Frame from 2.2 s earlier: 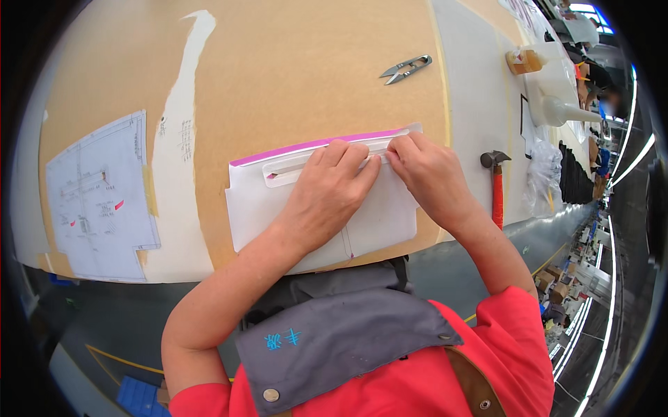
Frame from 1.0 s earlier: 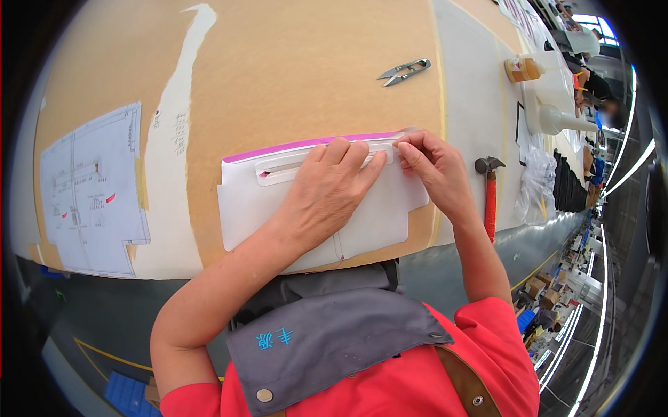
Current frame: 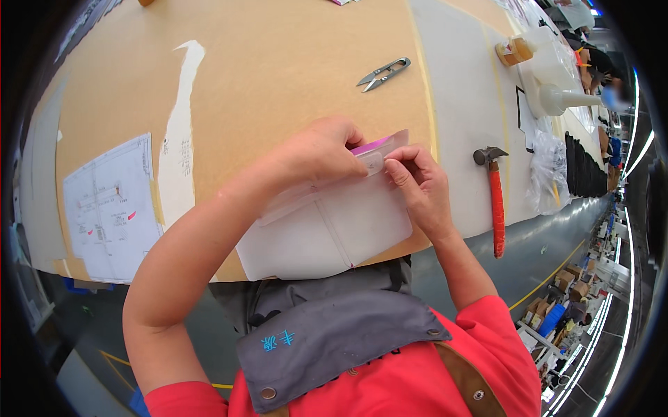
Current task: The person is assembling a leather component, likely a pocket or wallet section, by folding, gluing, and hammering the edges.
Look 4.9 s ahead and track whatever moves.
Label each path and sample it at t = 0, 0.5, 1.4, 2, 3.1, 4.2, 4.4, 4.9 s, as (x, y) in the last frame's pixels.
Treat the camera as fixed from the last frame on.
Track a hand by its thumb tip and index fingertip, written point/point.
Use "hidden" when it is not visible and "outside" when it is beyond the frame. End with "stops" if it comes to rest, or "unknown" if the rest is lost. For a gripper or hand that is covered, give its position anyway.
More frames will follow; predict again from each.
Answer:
left hand: (363, 172)/(355, 158) (365, 174)/(359, 167) (358, 198)/(360, 187) (360, 200)/(360, 188) (314, 195)/(328, 179) (282, 206)/(281, 189) (280, 203)/(280, 188) (269, 173)/(263, 170)
right hand: (388, 164)/(389, 160) (375, 176)/(381, 163) (385, 151)/(391, 150) (385, 149)/(391, 151) (364, 156)/(363, 132) (314, 172)/(321, 159) (306, 196)/(308, 185) (298, 178)/(302, 169)

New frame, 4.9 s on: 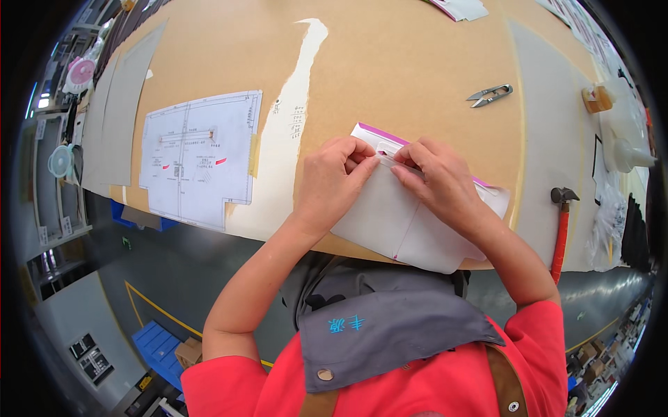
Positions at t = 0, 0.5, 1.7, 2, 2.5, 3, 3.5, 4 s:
left hand: (374, 158)/(369, 154) (375, 156)/(367, 149) (373, 158)/(362, 155) (374, 160)/(359, 156) (371, 160)/(358, 154) (368, 161)/(355, 156) (364, 176)/(384, 159) (364, 178)/(388, 160)
right hand: (400, 170)/(405, 163) (403, 173)/(396, 160) (405, 188)/(393, 165) (403, 189)/(392, 166) (401, 188)/(388, 163) (400, 183)/(390, 163) (408, 177)/(402, 164) (418, 181)/(409, 166)

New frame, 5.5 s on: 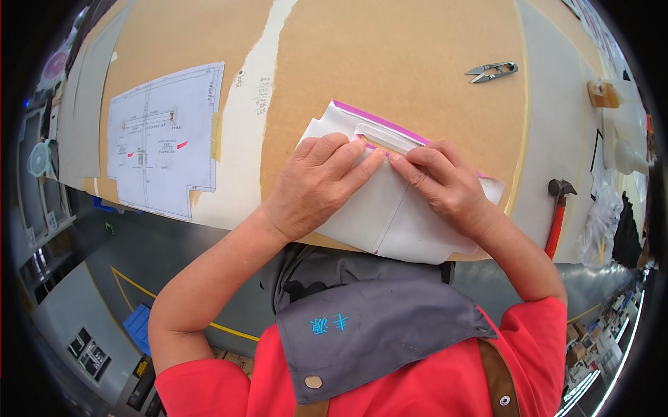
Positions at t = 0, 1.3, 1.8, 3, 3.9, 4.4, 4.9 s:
white leather panel with pink trim: (399, 188) (394, 192) (393, 193) (392, 196) stops
left hand: (351, 176)/(378, 150) (362, 188)/(389, 162) (370, 197)/(397, 166) (368, 198)/(402, 176) (372, 205)/(402, 179) stops
right hand: (417, 181)/(397, 156) (426, 188)/(408, 165) (428, 191)/(411, 170) (432, 205)/(422, 179) (430, 208)/(421, 183) stops

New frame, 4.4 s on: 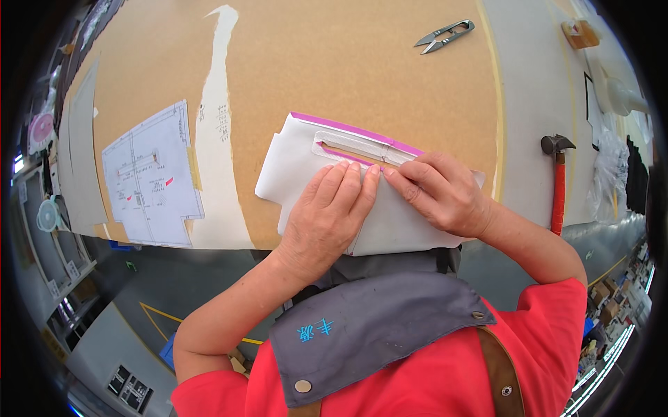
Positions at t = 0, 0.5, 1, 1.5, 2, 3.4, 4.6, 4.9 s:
left hand: (352, 202)/(376, 169) (348, 203)/(378, 173) (348, 202)/(378, 172) (356, 204)/(373, 168) (352, 203)/(380, 168) (355, 205)/(372, 169) (354, 204)/(392, 171) (353, 208)/(394, 176)
right hand: (414, 193)/(396, 170) (415, 192)/(399, 171) (412, 194)/(394, 173) (411, 177)/(399, 163) (421, 197)/(404, 174) (425, 195)/(408, 175) (428, 189)/(412, 175) (432, 197)/(410, 179)

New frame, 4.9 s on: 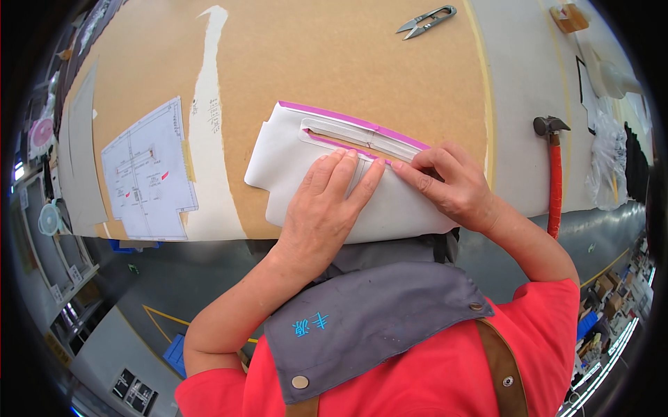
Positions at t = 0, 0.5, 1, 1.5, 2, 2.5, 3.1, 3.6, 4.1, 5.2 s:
left hand: (344, 195)/(383, 161) (343, 197)/(377, 166) (362, 199)/(386, 162) (367, 202)/(391, 167) (377, 208)/(394, 174) (383, 210)/(400, 174) (388, 214)/(407, 178) (390, 216)/(413, 179) stops
right hand: (423, 182)/(399, 164) (422, 191)/(400, 169) (420, 174)/(411, 160) (430, 188)/(408, 171) (432, 194)/(413, 172) (435, 192)/(419, 173) (443, 192)/(427, 175) (444, 204)/(431, 179) (450, 212)/(432, 184) (448, 214)/(427, 185)

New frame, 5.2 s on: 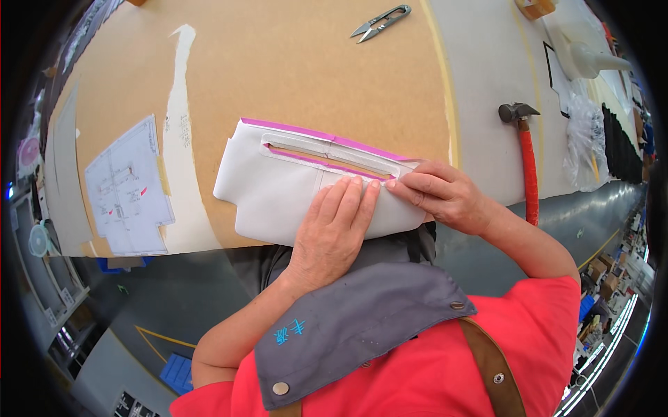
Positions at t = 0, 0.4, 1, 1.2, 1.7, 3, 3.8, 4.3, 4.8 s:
white leather panel with pink trim: (322, 187) (323, 185) (321, 184) (323, 185) (322, 188) (286, 144) (300, 114) (306, 113) (309, 115)
left hand: (355, 219)/(374, 182) (353, 217)/(374, 182) (320, 215)/(351, 176) (311, 215)/(340, 174) (296, 206)/(326, 164) (248, 166)/(289, 137) (238, 152)/(234, 138) (261, 149)/(245, 145) (251, 160)/(240, 155)
right hand: (418, 211)/(392, 182) (416, 210)/(394, 182) (414, 199)/(388, 182) (416, 195)/(392, 181) (389, 190)/(366, 172) (320, 102)/(318, 88) (293, 144)/(281, 133) (287, 147)/(289, 135) (288, 155)/(291, 148)

